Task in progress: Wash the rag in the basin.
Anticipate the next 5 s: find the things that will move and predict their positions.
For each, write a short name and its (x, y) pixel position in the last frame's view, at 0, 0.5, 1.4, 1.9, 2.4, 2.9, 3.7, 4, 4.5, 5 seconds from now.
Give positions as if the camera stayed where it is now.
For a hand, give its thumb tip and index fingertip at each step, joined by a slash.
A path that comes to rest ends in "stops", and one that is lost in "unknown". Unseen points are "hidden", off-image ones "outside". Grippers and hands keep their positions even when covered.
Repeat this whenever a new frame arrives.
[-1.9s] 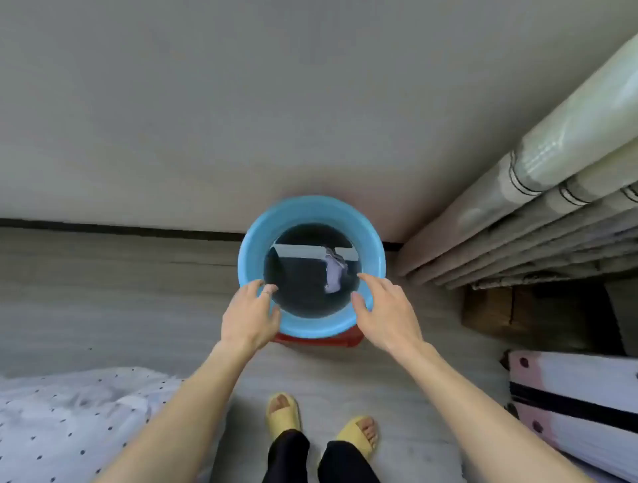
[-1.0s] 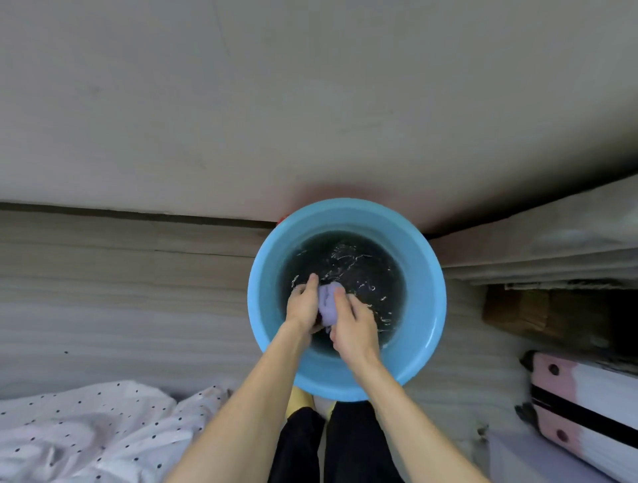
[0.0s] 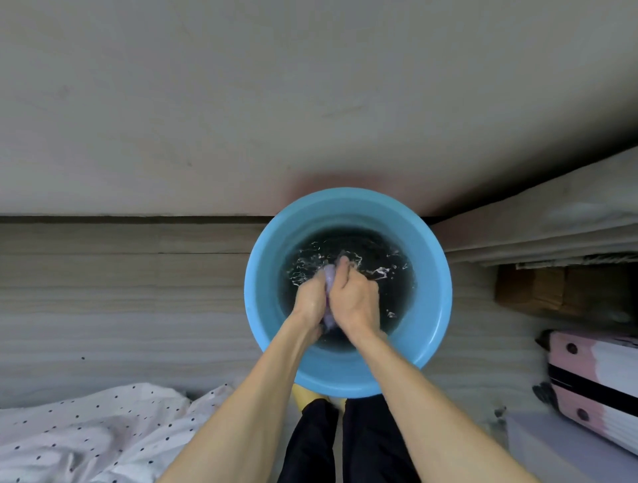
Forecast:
purple rag: (329, 295) (317, 288) (337, 316) (382, 320) (376, 322) (370, 325) (309, 292) (300, 274) hidden hidden
left hand: (328, 277)/(330, 290) (310, 271)/(311, 273) (293, 336)/(296, 318) (297, 335)/(289, 327) (297, 330)/(291, 313) (310, 320)/(305, 301) (316, 293)/(309, 286) (320, 256)/(310, 284) (334, 272)/(328, 305) (334, 274)/(326, 304)
right hand: (344, 258)/(333, 278) (322, 272)/(324, 287) (349, 313)/(346, 314) (382, 310)/(383, 291) (383, 288)/(369, 325) (378, 288)/(370, 311) (397, 307)/(396, 307) (383, 324)/(387, 321) (382, 322)/(385, 326) (385, 321)/(384, 327)

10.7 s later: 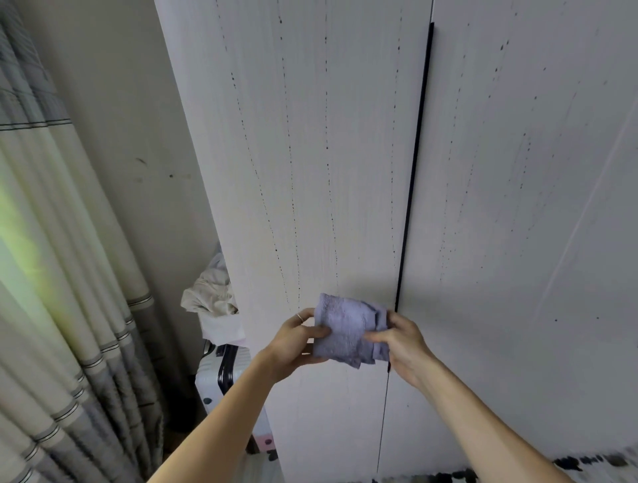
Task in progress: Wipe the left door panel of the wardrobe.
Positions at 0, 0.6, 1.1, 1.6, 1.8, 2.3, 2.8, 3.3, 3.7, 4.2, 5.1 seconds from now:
purple rag: (350, 331) (347, 263) (305, 47) outside outside outside outside outside outside outside outside
left hand: (328, 333)/(330, 322) (322, 252)/(334, 230) outside outside outside outside outside outside outside outside outside
right hand: (366, 342)/(363, 322) (347, 256)/(365, 253) (313, 23)/(315, 18) outside outside outside outside outside outside outside outside

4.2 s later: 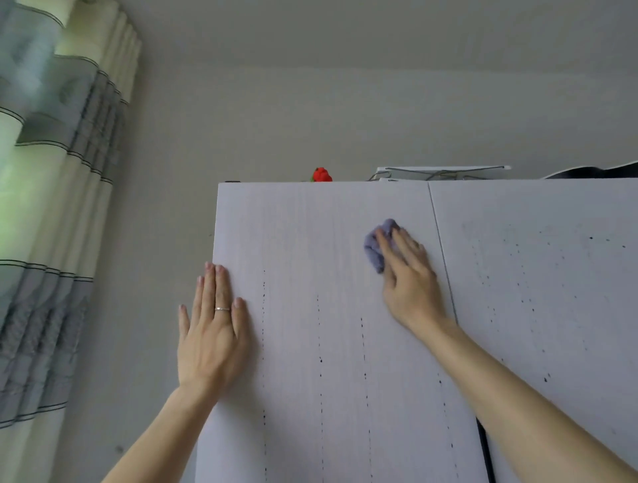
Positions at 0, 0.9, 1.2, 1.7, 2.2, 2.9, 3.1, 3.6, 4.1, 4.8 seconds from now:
purple rag: (382, 245) (361, 270) (309, 286) (273, 265) (248, 242) (348, 241) (275, 353) (402, 300) (387, 353) (334, 409)
left hand: (232, 297)/(214, 265) (231, 353)/(219, 312) (226, 359)/(214, 317) (225, 364)/(213, 322) (225, 365)/(211, 325) (222, 368)/(217, 325) (222, 365)/(216, 324) (223, 368)/(215, 326) (223, 410)/(206, 366) (223, 433)/(209, 386)
right hand: (392, 261)/(382, 233) (368, 295)/(354, 259) (330, 300)/(300, 274) (288, 276)/(264, 258) (264, 253)/(236, 232) (347, 260)/(344, 230) (290, 375)/(259, 346) (405, 322)/(397, 286) (397, 380)/(379, 339) (365, 428)/(319, 403)

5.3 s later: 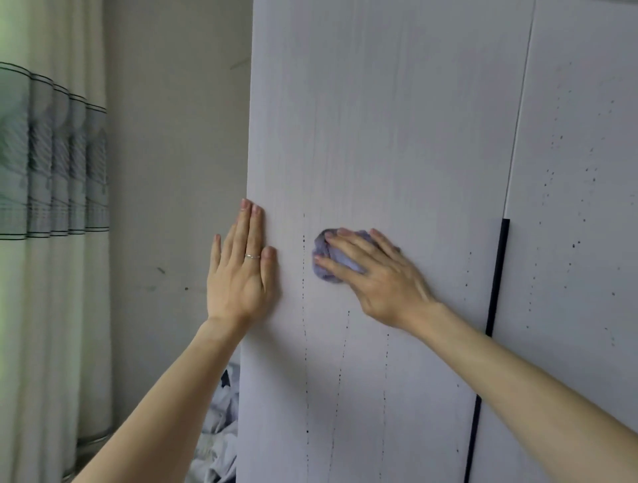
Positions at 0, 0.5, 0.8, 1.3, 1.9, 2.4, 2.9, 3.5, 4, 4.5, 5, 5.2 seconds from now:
purple rag: (340, 254) (315, 254) (324, 197) (290, 129) (370, 219) (447, 208) (461, 230) (394, 298) (354, 309) (317, 300) (277, 286) (275, 331)
left hand: (263, 248)/(249, 209) (260, 256)/(248, 218) (259, 256)/(250, 218) (258, 258)/(238, 217) (261, 260)/(259, 221) (371, 251)/(363, 204) (373, 253)/(364, 207) (258, 345)/(243, 307) (256, 344)/(241, 307) (255, 352)/(238, 314) (247, 396)/(239, 355) (244, 404)/(238, 362)
right hand: (357, 269)/(322, 248) (340, 267)/(298, 250) (335, 221)/(310, 189) (299, 158)/(274, 121) (378, 234)/(360, 208) (457, 228)/(437, 202) (474, 255)/(453, 223) (402, 316)/(376, 289) (363, 328)/(333, 302) (325, 319)/(293, 297) (288, 307)/(252, 287) (294, 335)/(259, 333)

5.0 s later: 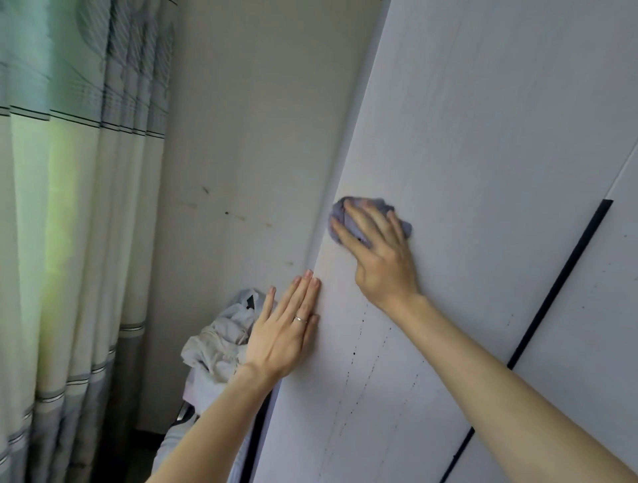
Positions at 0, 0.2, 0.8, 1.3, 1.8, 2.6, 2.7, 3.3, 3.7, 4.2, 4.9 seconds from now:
purple rag: (364, 221) (353, 262) (444, 268) (490, 274) (498, 309) (429, 361) (422, 367) (408, 326) (372, 366) (355, 352) (373, 306)
left hand: (311, 314)/(309, 277) (307, 320)/(306, 284) (331, 314)/(341, 272) (344, 315)/(338, 273) (345, 315)/(334, 274) (343, 315)/(332, 276) (345, 316)/(333, 276) (325, 357)/(318, 316) (323, 360)/(316, 319) (297, 382)/(301, 345) (276, 402)/(290, 362)
right hand: (370, 243)/(339, 217) (372, 269)/(335, 261) (454, 281)/(424, 257) (494, 292)/(474, 262) (500, 329)/(490, 296) (438, 380)/(412, 348) (434, 378)/(398, 360) (420, 339)/(386, 318) (383, 375)/(349, 363) (363, 363)/(335, 352) (381, 323)/(351, 298)

